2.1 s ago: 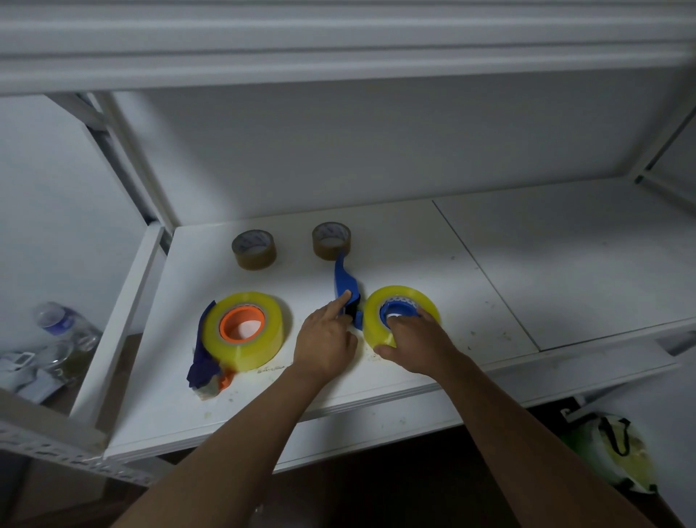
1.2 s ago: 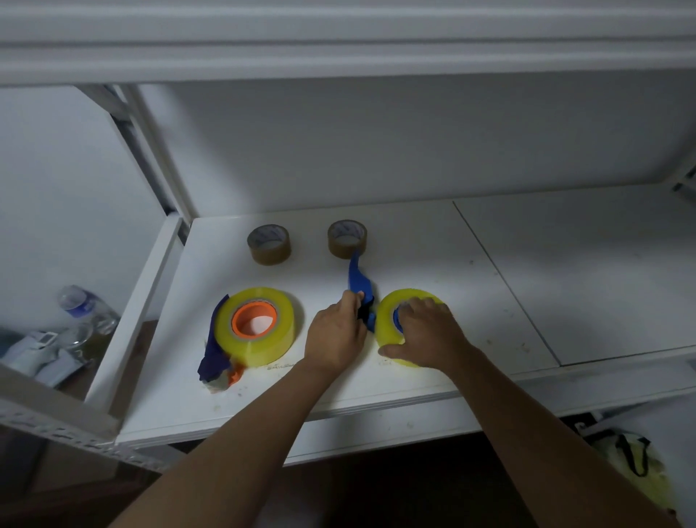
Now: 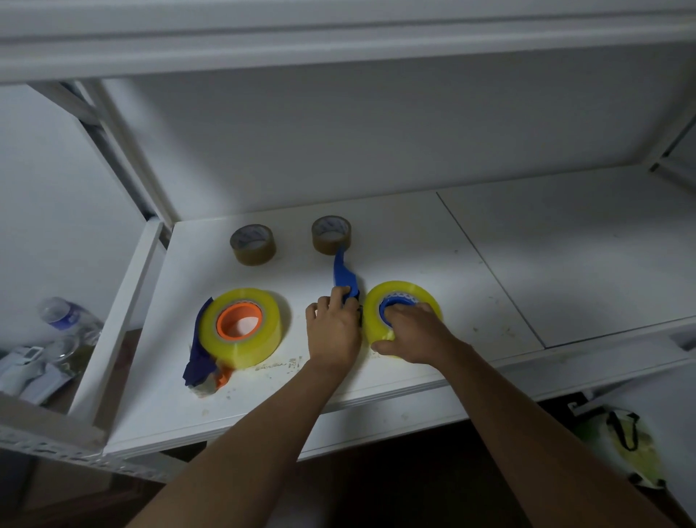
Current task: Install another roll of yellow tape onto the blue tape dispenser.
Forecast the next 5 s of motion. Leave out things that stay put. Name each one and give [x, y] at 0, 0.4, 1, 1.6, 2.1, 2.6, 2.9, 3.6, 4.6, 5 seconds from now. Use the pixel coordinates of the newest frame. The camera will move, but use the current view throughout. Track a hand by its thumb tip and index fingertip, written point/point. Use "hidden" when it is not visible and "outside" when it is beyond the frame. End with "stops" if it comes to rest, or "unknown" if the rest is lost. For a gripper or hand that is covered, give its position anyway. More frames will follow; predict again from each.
blue tape dispenser: [348, 284] [348, 283] [348, 287] [348, 289] [348, 289] [347, 288] [349, 289] [347, 289] [349, 286] [352, 300]
left hand: [349, 319]/[350, 315] [345, 318]/[347, 316] [334, 321]/[342, 316] [351, 331]/[337, 317] [349, 338]/[337, 344] [338, 327]/[334, 329] [337, 326]/[338, 322] [328, 326]/[326, 310] [314, 315]/[306, 321] [312, 320]/[306, 325]
right hand: [372, 339]/[387, 319] [381, 344]/[399, 335] [376, 342]/[393, 322] [387, 348]/[399, 332] [387, 348]/[398, 332] [387, 346]/[398, 332] [383, 343]/[400, 329] [374, 343]/[391, 323] [371, 339]/[388, 318] [400, 352]/[401, 328]

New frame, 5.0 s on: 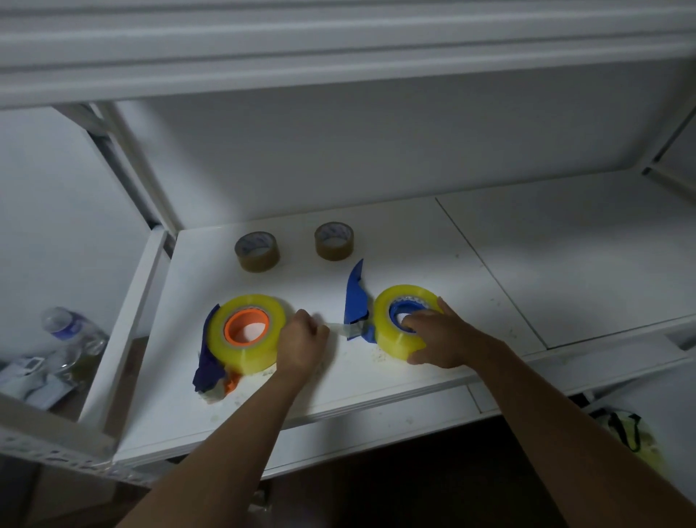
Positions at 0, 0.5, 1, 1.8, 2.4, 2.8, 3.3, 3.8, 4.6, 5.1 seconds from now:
left hand: [318, 325]/[313, 330] [319, 314]/[323, 315] [329, 316]/[342, 316] [332, 311]/[345, 310] [315, 318]/[317, 321] [308, 331]/[307, 321] [334, 313]/[339, 308] [339, 291]/[344, 316] [372, 310]/[365, 295] [371, 313]/[371, 298]
right hand: [405, 355]/[406, 332] [393, 352]/[405, 329] [390, 345]/[399, 325] [391, 349]/[403, 332] [391, 349]/[404, 335] [392, 347]/[404, 334] [392, 347]/[405, 333] [392, 346]/[404, 331] [395, 349]/[397, 323] [399, 353]/[402, 307]

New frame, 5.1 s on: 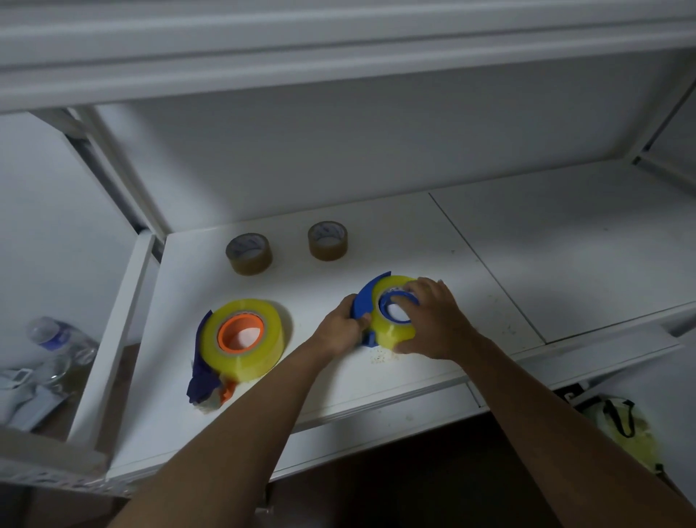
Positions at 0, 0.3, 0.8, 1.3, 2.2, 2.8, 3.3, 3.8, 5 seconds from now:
yellow tape roll with blue hub: [398, 310] [400, 310] [405, 310] [395, 311] [375, 307] [366, 310] [354, 310] [355, 309] [349, 319]
blue tape dispenser: [365, 306] [365, 306] [368, 307] [354, 315] [342, 334] [348, 341] [337, 339] [336, 336] [323, 337]
left hand: [368, 314]/[367, 299] [367, 315]/[366, 299] [371, 317]/[364, 292] [366, 314]/[352, 305] [341, 298]/[363, 305] [327, 304]/[334, 318] [324, 315]/[337, 311] [323, 309]/[332, 305] [221, 418]/[210, 428]
right hand: [397, 354]/[399, 306] [389, 348]/[431, 288] [405, 314]/[427, 305] [406, 318]/[415, 290] [396, 283]/[395, 275] [381, 296]/[385, 286] [370, 292]/[374, 293] [374, 293]/[373, 291] [325, 345]/[340, 316]

